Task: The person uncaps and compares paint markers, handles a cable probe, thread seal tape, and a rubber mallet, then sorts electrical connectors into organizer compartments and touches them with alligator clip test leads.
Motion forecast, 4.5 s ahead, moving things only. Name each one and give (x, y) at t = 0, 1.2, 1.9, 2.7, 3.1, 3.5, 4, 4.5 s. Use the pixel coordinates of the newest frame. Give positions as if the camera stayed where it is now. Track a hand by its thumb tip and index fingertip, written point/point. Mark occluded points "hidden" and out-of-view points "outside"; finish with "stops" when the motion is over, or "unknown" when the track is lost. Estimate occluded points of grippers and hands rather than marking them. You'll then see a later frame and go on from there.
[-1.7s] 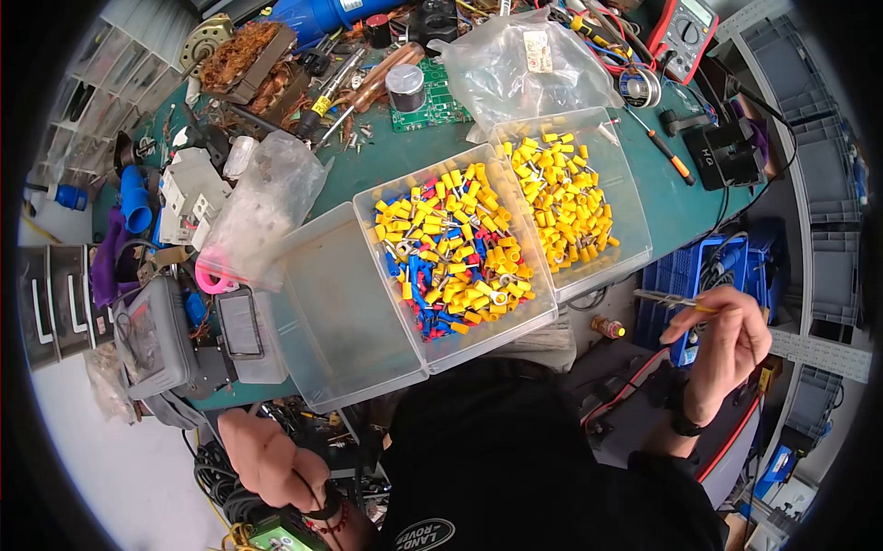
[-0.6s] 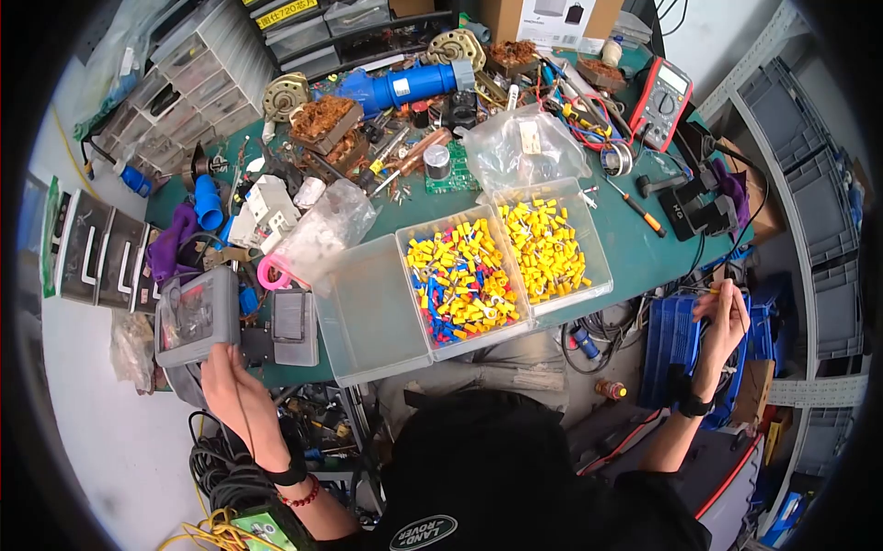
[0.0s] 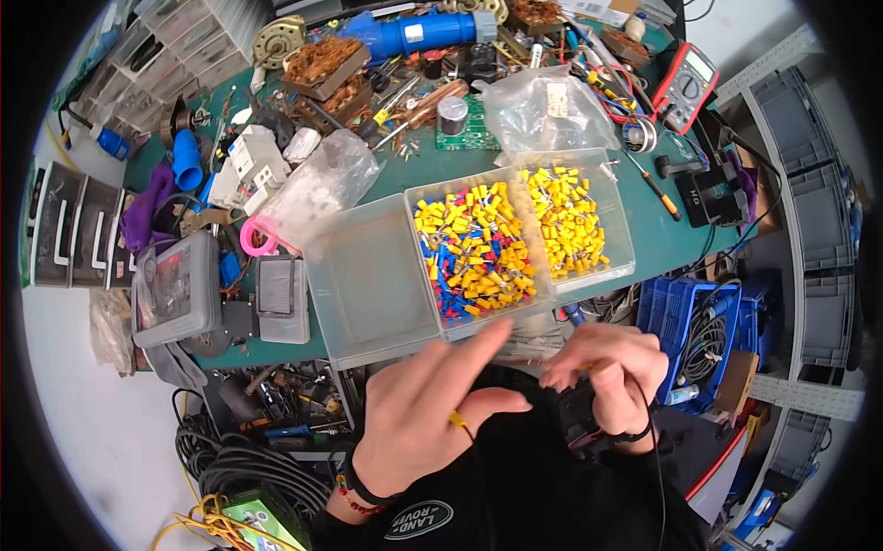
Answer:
alligator clip test lead with yellow sleeve: hidden (530, 388) (541, 396) (575, 265) (561, 259) (563, 258) (552, 334) (546, 375)
alligator clip test lead with yellow sleeve: (457, 419) (444, 411) (443, 407) (417, 392) hidden hidden hidden (453, 424)
left hand: (520, 388)/(488, 353) (496, 388)/(474, 389) (498, 380)/(482, 393) (468, 367)/(460, 350) (495, 387)/(483, 371) (499, 385)/(485, 371) (504, 369)/(494, 343) (481, 385)/(479, 387)
right hand: (591, 366)/(554, 358) (493, 405)/(503, 374) (497, 409)/(504, 371) (543, 268)/(552, 248) (536, 264)/(542, 243) (534, 260)/(543, 242) (518, 361)/(518, 335) (504, 390)/(503, 362)

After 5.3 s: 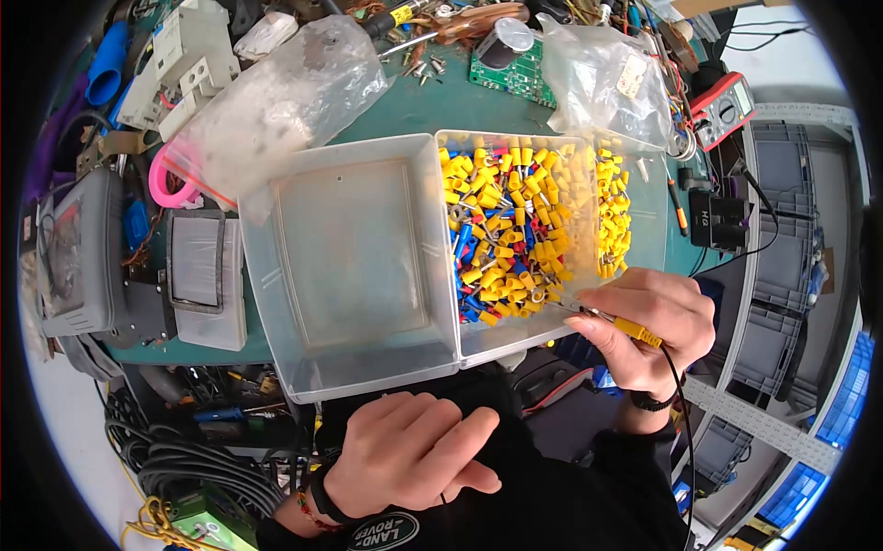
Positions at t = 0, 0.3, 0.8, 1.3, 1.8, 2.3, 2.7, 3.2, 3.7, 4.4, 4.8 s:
alligator clip test lead with yellow sleeve: (621, 324) (579, 296) (566, 281) (583, 282) (606, 294) (624, 345) (596, 414) (604, 436) (546, 433) (539, 429) (586, 320)
alligator clip test lead with yellow sleeve: hidden hidden hidden hidden hidden hidden (475, 465) hidden hidden (462, 476) (439, 477)
left hand: (510, 471)/(487, 411) (506, 466)/(485, 413) (490, 450)/(468, 407) (497, 447)/(466, 414) (503, 447)/(472, 416) (525, 455)/(504, 412) (539, 416)/(530, 397) (535, 450)/(517, 425) (526, 433)/(517, 416) (501, 434)/(508, 426) (507, 457)/(494, 394)
right hand: (566, 326)/(592, 299) (545, 303)/(551, 279) (540, 298)/(548, 274) (550, 304)/(561, 275) (568, 298)/(580, 276) (571, 331)/(598, 313) (559, 420)/(577, 415) (553, 461)/(569, 412) (558, 428)/(554, 420) (541, 442)/(551, 421) (558, 337)/(581, 310)

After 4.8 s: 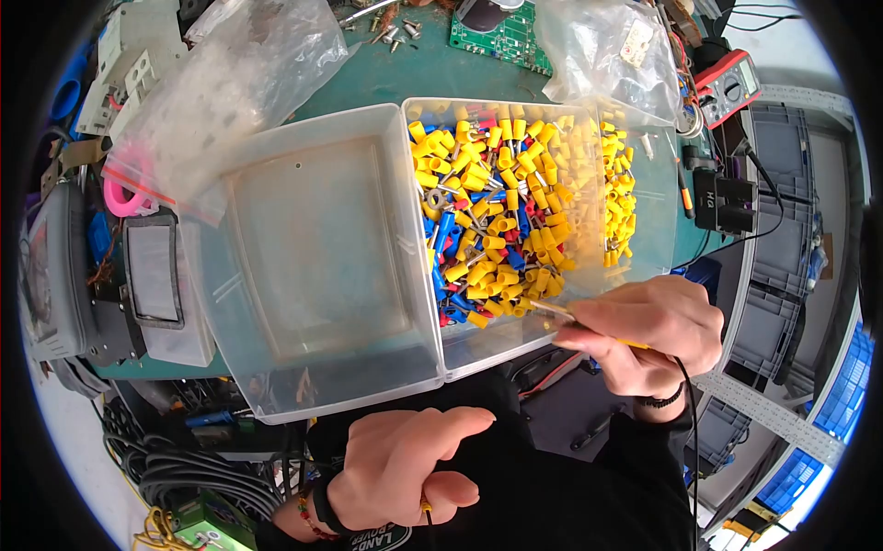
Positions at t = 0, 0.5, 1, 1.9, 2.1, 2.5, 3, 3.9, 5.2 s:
alligator clip test lead with yellow sleeve: (593, 328) (567, 294) (582, 276) (632, 306) (693, 299) (728, 293) (640, 316) (617, 291) (692, 364)
alligator clip test lead with yellow sleeve: (425, 506) (420, 494) (424, 483) (428, 479) (431, 480) (454, 479) (461, 478) (446, 458) (474, 458)
yellow crimp connector: hidden hidden hidden (559, 234) (624, 240) hidden hidden hidden hidden
left hand: (500, 482)/(485, 412) (485, 468)/(480, 411) (489, 453)/(479, 406) (495, 448)/(480, 406) (495, 450)/(483, 410) (512, 448)/(504, 412) (518, 447)/(508, 410) (508, 429)/(491, 393) (542, 546)/(514, 461)
right hand: (559, 347)/(588, 318) (547, 307)/(571, 281) (557, 287)/(586, 261) (578, 282)/(612, 250) (633, 280)/(680, 250) (678, 266)/(713, 261) (585, 308)/(616, 276) (561, 288)/(588, 252) (621, 373)/(674, 330)

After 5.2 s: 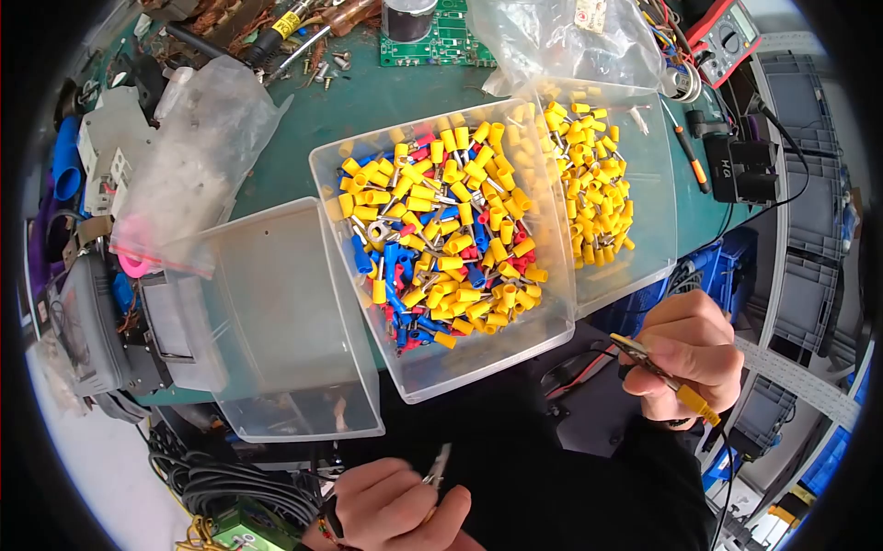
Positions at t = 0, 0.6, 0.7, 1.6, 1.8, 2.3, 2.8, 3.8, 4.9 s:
alligator clip test lead with yellow sleeve: (679, 388) (644, 424) (641, 435) (540, 494) (543, 496) (564, 485) (560, 481) (564, 459) (591, 397)
alligator clip test lead with yellow sleeve: (435, 475) (409, 482) (391, 486) (452, 525) (454, 523) (461, 538) (436, 536) (364, 526) (394, 370)
left hand: outside/(475, 482) (445, 533)/(407, 509) (428, 531)/(396, 511) (481, 512)/(442, 519) (482, 475)/(486, 469) (492, 498)/(485, 497) (480, 496)/(454, 480) (421, 466)/(375, 466) (389, 329)/(397, 304)
right hand: (596, 395)/(654, 349) (564, 434)/(617, 395) (561, 449)/(614, 404) (480, 464)/(484, 449) (499, 467)/(487, 452) (483, 487)/(492, 463) (475, 483)/(480, 462) (487, 471)/(491, 452) (534, 407)/(541, 384)

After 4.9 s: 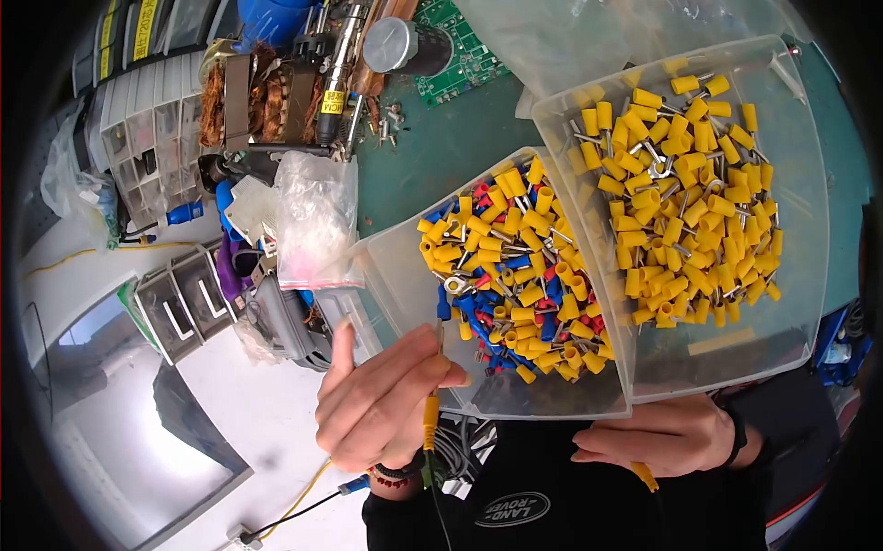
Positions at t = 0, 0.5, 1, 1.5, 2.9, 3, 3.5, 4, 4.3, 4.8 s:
alligator clip test lead with yellow sleeve: (642, 472) (646, 465) (628, 471) (583, 515) (577, 477) (577, 465) (570, 431) (567, 480) outside hidden
alligator clip test lead with yellow sleeve: (432, 404) (433, 387) (365, 466) (362, 459) (432, 466) (430, 465) (435, 458) (422, 454) (418, 460) (427, 465)
blue crimp connector: (443, 303) (443, 302) (405, 370) (428, 310) stops
yellow crimp connector: hidden hidden hidden hidden hidden hidden hidden (533, 380) (683, 394) hidden
left hand: (452, 366)/(441, 358) (457, 343)/(434, 338) (403, 444)/(358, 435) (388, 433)/(356, 429) (460, 432)/(436, 441) (460, 430)/(432, 439) (473, 429)/(438, 428) (468, 420)/(422, 415) (461, 423)/(416, 426) (471, 423)/(430, 433)
right hand: (589, 455)/(595, 441) (598, 440)/(599, 422) (572, 453)/(574, 439) (553, 479)/(537, 467) (570, 438)/(556, 433) (581, 428)/(558, 422) (567, 396)/(550, 386) (565, 422)/(548, 412) (658, 466)/(731, 491) (785, 385)/(840, 392)

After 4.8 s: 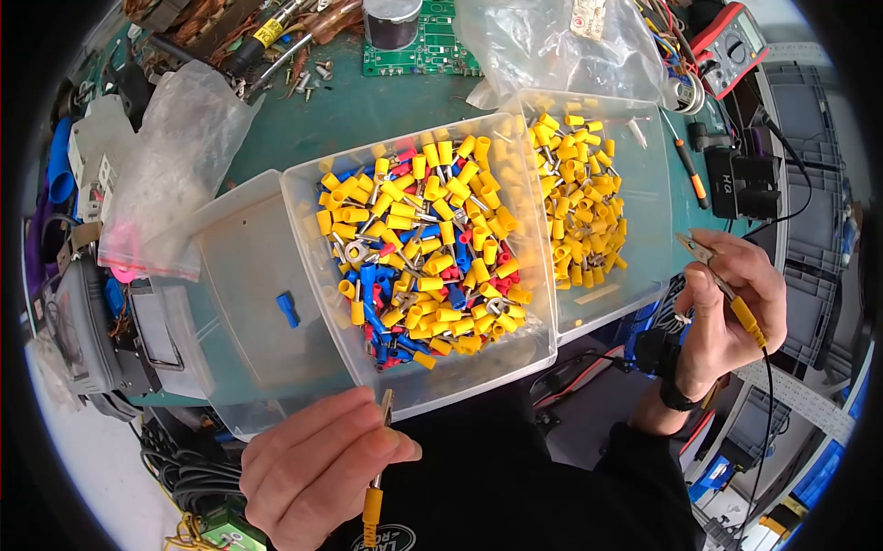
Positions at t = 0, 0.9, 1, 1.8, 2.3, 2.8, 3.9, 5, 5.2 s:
alligator clip test lead with yellow sleeve: (734, 302) (663, 385) (662, 374) (667, 368) (669, 363) (666, 368) (665, 366) (660, 380) (660, 380)
alligator clip test lead with yellow sleeve: (374, 492) (367, 454) (365, 424) (347, 341) (345, 359) (352, 360) (364, 360) (377, 422) (382, 421)
left hand: (393, 426)/(378, 436) (350, 392)/(365, 389) (388, 382)/(380, 350) (353, 307)/(361, 286) (352, 323)/(360, 305) (347, 332)/(383, 302) (390, 307)/(363, 294) (366, 412)/(385, 385) (385, 393)/(397, 393)
right hand: (683, 268)/(722, 252) (592, 379)/(643, 348) (591, 372)/(642, 341) (609, 383)/(644, 339) (612, 382)/(650, 338) (613, 380)/(644, 340) (611, 378)/(642, 340) (602, 386)/(640, 351) (603, 386)/(643, 353)

